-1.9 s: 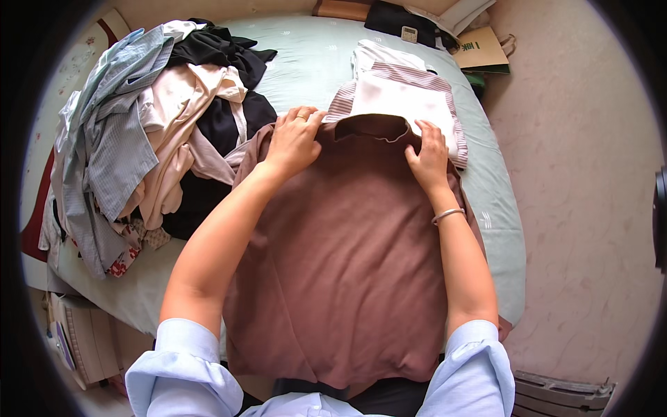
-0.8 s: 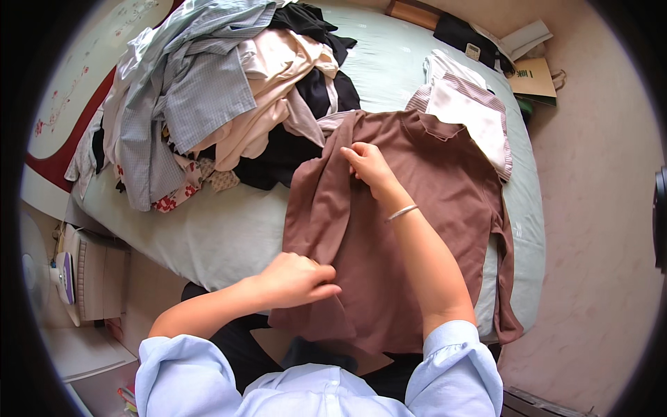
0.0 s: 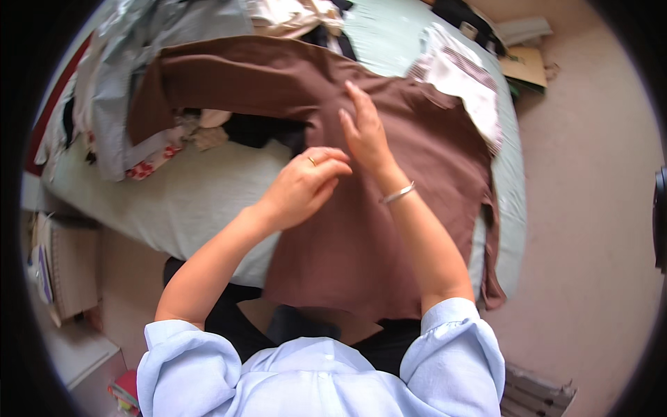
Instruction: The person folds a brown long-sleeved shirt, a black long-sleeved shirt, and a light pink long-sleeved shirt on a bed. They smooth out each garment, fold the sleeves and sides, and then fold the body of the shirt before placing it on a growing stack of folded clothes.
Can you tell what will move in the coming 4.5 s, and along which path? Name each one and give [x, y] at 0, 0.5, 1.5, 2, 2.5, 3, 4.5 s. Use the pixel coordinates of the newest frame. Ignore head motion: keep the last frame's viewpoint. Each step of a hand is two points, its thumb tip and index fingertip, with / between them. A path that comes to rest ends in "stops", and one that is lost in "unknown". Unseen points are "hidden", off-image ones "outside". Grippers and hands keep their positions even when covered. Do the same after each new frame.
brown long-sleeved shirt: [375, 182] [391, 200] [401, 219] [412, 228] [402, 230] [399, 218] [422, 210]
left hand: [327, 177]/[344, 167] [301, 159]/[308, 135] [258, 283]/[269, 264] [228, 271]/[241, 255] [223, 283]/[240, 272] [228, 286]/[246, 273] [458, 161]/[468, 158]
right hand: [340, 113]/[350, 84] [456, 232]/[465, 214] [452, 311]/[453, 294] [471, 320]/[476, 305] [462, 320]/[460, 315] [453, 316]/[451, 311] [478, 209]/[483, 201]

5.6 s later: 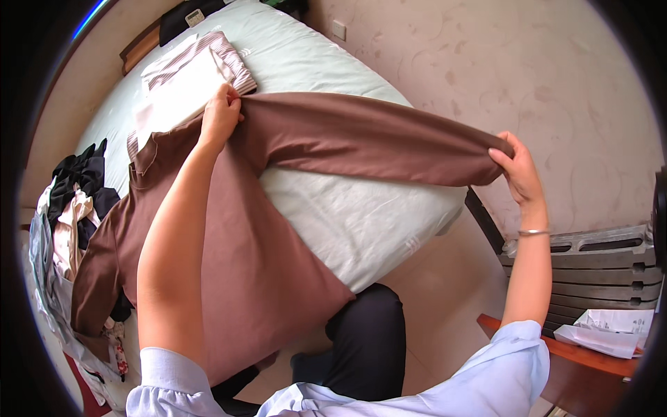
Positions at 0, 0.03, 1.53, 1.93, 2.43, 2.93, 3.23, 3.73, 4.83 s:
brown long-sleeved shirt: [229, 229] [230, 229] [208, 238] [205, 236] [214, 226] [212, 225] [216, 227] [228, 221] [192, 255]
left hand: [240, 98]/[240, 97] [240, 100]/[241, 98] [262, 164]/[258, 159] [262, 166]/[265, 165] [306, 140]/[300, 118] [262, 130]/[260, 116] [247, 125]/[238, 112] [255, 125]/[242, 109] [117, 73]/[129, 62]
right hand: [491, 154]/[494, 153] [492, 143]/[493, 142] [345, 164]/[347, 161] [346, 170]/[350, 170] [391, 123]/[391, 118] [443, 142]/[434, 148] [440, 147]/[430, 155] [456, 139]/[450, 140] [177, 171]/[164, 151]

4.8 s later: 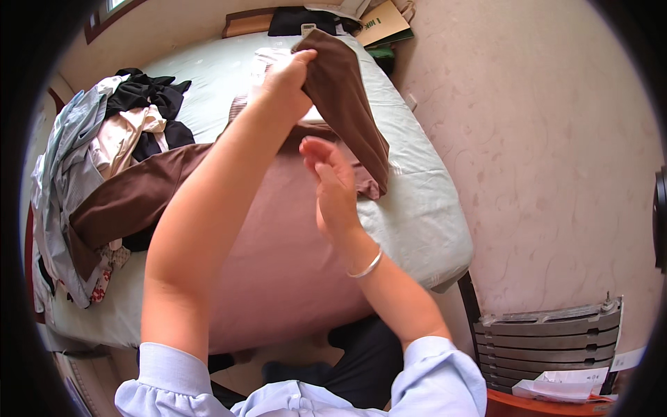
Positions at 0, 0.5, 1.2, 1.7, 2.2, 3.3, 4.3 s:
brown long-sleeved shirt: [287, 224] [271, 225] [276, 228] [277, 225] [272, 220] [265, 217] [260, 225]
left hand: [316, 50]/[326, 51] [194, 153]/[206, 143] [207, 174]/[211, 167] [199, 175]/[201, 166] [340, 202]/[352, 188] [315, 191]/[322, 183] [266, 185]/[271, 172]
right hand: [327, 158]/[321, 137] [367, 181]/[355, 171] [364, 180]/[358, 173] [365, 193]/[359, 185] [369, 202]/[366, 196] [348, 152]/[347, 136] [317, 178]/[330, 153]

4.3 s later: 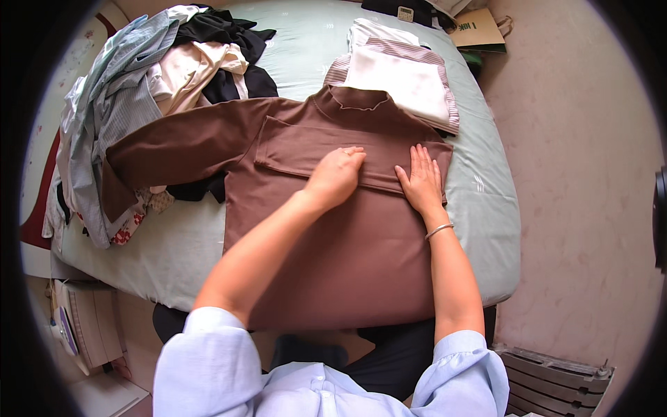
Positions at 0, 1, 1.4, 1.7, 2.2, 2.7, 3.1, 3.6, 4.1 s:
brown long-sleeved shirt: [333, 203] [333, 203] [333, 203] [325, 193] [302, 199] [302, 204] [332, 198] [347, 205] [344, 207]
left hand: [351, 164]/[359, 152] [234, 158]/[222, 135] [153, 177]/[128, 160] [122, 181]/[108, 157] [68, 163]/[71, 156] [157, 14]/[175, 3] [280, 137]/[259, 80] [255, 168]/[260, 157] [241, 170]/[253, 161]
right hand: [398, 169]/[416, 148] [368, 144]/[383, 123] [227, 152]/[244, 119] [205, 153]/[220, 121] [223, 130]/[244, 108] [216, 31]/[218, 25] [386, 64]/[389, 49] [428, 152]/[430, 148] [438, 169]/[449, 164]

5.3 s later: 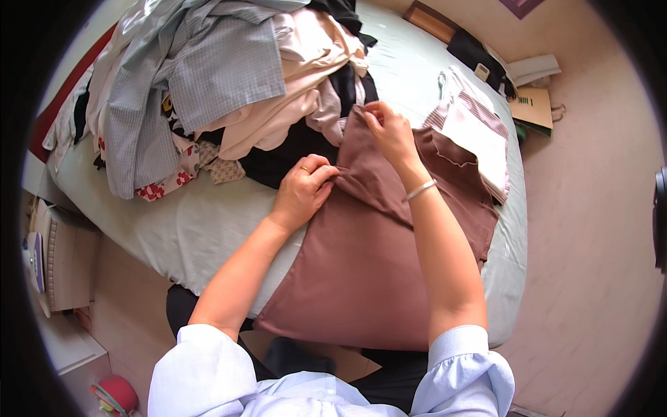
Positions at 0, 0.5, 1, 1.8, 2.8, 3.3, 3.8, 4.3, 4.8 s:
brown long-sleeved shirt: [380, 229] [372, 227] [387, 227] [390, 233] [390, 233] [390, 233] [390, 233] [391, 232] [417, 263]
left hand: [327, 183]/[332, 173] [326, 185]/[330, 177] [344, 177]/[352, 152] [360, 158]/[367, 133] [363, 147]/[378, 129] [364, 169]/[369, 144] [282, 260]/[275, 236] [272, 298]/[277, 295] [269, 318]/[281, 304]
right hand: [366, 117]/[369, 113] [365, 94]/[367, 97] [366, 115]/[379, 101] [459, 219]/[468, 207] [475, 214]/[489, 206] [450, 227]/[462, 210] [452, 315]/[462, 307] [437, 337]/[437, 328] [484, 356]/[487, 348]

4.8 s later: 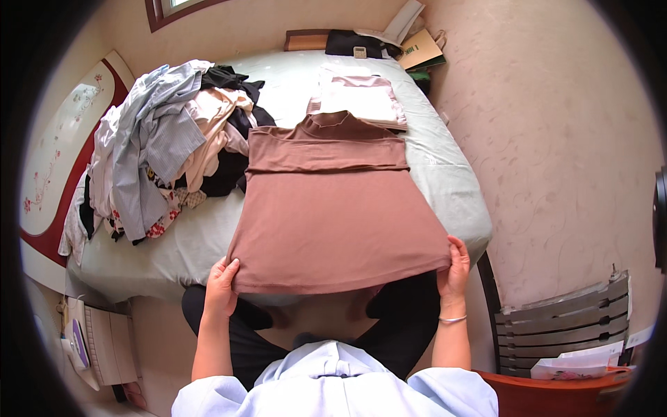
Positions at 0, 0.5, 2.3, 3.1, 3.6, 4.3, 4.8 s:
brown long-sleeved shirt: [333, 196] [338, 242] [338, 202] [328, 198] [339, 197] [335, 199] [296, 178]
left hand: [236, 262]/[244, 254] [209, 300]/[225, 287] [297, 191]/[294, 169] [261, 243]/[253, 243] [268, 236]/[264, 222] [351, 180]/[343, 162] [268, 167]/[293, 171]
right hand: [453, 246]/[450, 237] [505, 271]/[501, 262] [374, 183]/[377, 165] [422, 216]/[432, 205] [421, 214]/[430, 210] [426, 193]/[417, 186] [283, 185]/[289, 159]

